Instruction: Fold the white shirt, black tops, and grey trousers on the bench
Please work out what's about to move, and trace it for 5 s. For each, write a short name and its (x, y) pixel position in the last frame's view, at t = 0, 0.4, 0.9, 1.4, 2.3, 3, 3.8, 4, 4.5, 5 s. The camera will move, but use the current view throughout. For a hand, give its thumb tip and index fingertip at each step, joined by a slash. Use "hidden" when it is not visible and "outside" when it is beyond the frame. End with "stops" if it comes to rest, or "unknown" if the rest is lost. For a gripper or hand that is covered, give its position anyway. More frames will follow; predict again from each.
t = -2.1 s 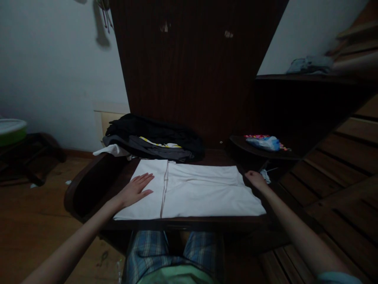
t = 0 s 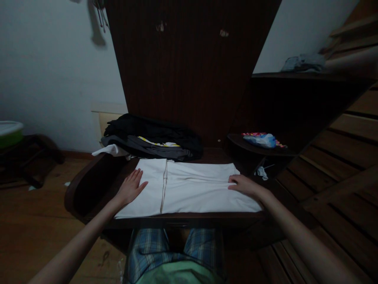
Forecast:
right hand: (227, 185)/(230, 185) (192, 180)/(190, 181) (190, 177)/(189, 177) (196, 178)/(195, 181) (198, 183)/(200, 183) (228, 171)/(229, 174) (235, 177)/(237, 179) (236, 176)/(236, 175) (177, 186)/(178, 174) (224, 182)/(226, 174)

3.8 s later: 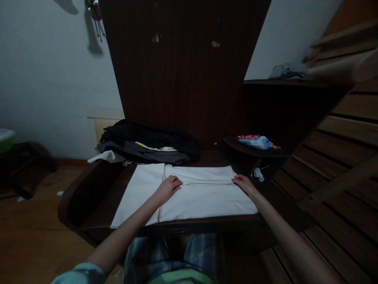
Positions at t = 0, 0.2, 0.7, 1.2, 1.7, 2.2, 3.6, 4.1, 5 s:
left hand: (180, 187)/(183, 185) (180, 186)/(182, 186) (179, 185)/(180, 177) (180, 187)/(179, 178) (179, 177)/(177, 169) (180, 179)/(175, 170) (183, 184)/(183, 182) (183, 184)/(182, 177) (183, 184)/(184, 177)
right hand: (232, 180)/(234, 181) (234, 178)/(234, 177) (175, 190)/(176, 178) (222, 185)/(224, 177) (192, 176)/(188, 170) (205, 170)/(205, 165) (237, 183)/(240, 187) (231, 179)/(232, 181) (235, 178)/(234, 178)

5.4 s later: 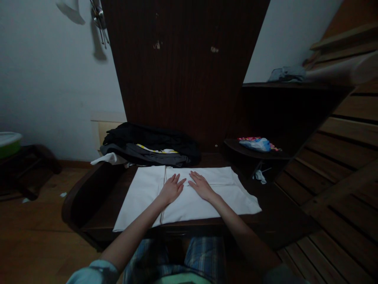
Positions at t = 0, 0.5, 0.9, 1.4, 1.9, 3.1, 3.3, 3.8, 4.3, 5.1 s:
white shirt: (186, 196) (185, 196) (186, 196) (187, 196) (187, 197) (191, 194) (192, 191) (193, 192) (195, 194) (194, 196)
left hand: (182, 186)/(185, 180) (182, 187)/(185, 180) (173, 189)/(175, 181) (166, 227)/(167, 202) (161, 211)/(163, 196) (196, 210)/(192, 196) (200, 210)/(197, 195) (211, 214)/(203, 198) (172, 183)/(168, 176) (160, 167)/(154, 171)
right hand: (192, 181)/(189, 175) (226, 181)/(226, 175) (225, 180)/(226, 176) (171, 177)/(171, 175) (159, 178)/(158, 178) (183, 177)/(179, 174) (187, 176)/(183, 172) (194, 176)/(189, 174) stops

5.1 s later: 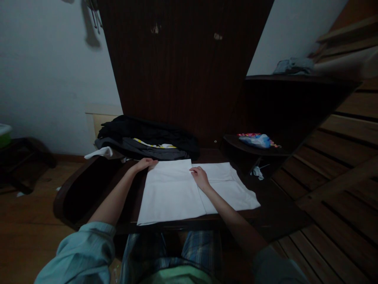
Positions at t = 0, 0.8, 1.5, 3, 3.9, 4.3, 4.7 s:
left hand: (158, 162)/(152, 166) (155, 159)/(152, 161) (157, 175)/(156, 168) (160, 206)/(166, 198) (152, 163)/(154, 163) (153, 164)/(155, 164) (151, 165)/(152, 164)
right hand: (193, 172)/(189, 172) (193, 172)/(188, 172) (193, 173)/(189, 172) (194, 164)/(193, 163) (198, 179)/(199, 182) (246, 192)/(252, 193) (251, 202)/(254, 204)

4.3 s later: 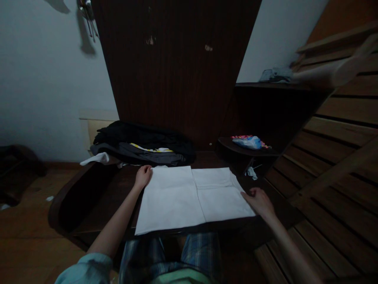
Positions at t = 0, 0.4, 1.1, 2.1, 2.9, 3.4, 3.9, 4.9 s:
white shirt: (193, 197) (193, 197) (173, 194) (170, 196) (167, 198) (171, 201) (176, 203) (185, 173)
left hand: (149, 167)/(152, 167) (147, 168)/(149, 167) (147, 165)/(153, 166) (153, 172)/(154, 169) (150, 172)/(147, 169) (153, 172)/(152, 169) (155, 170)/(157, 171) (159, 175)/(157, 183)
right hand: (240, 191)/(246, 192) (245, 201)/(248, 203) (160, 199)/(158, 193) (162, 226)/(158, 221) (183, 180)/(182, 179) (187, 174)/(187, 171) (177, 172)/(180, 169) (203, 166)/(205, 168)

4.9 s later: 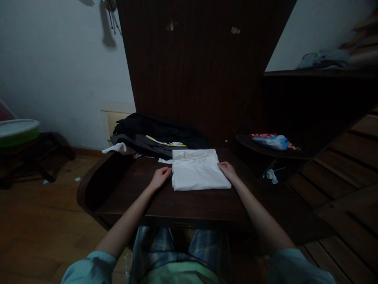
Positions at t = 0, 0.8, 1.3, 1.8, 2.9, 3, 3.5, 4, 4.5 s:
white shirt: (198, 170) (198, 176) (197, 180) (198, 180) (198, 182) stops
left hand: (172, 169)/(170, 177) (175, 191)/(173, 191) (174, 194)/(172, 198) (174, 196)/(171, 198) (172, 200)/(172, 203) (169, 197)/(169, 199) (166, 197)/(165, 199) (171, 190)/(169, 195) (170, 187)/(164, 194)
right hand: (218, 165)/(219, 167) (228, 192)/(230, 193) (228, 199)/(228, 201) (231, 198)/(232, 198) (234, 202)/(234, 205) (237, 199)/(236, 202) (239, 201)/(238, 203) (233, 189)/(233, 198) (233, 192)/(235, 198)

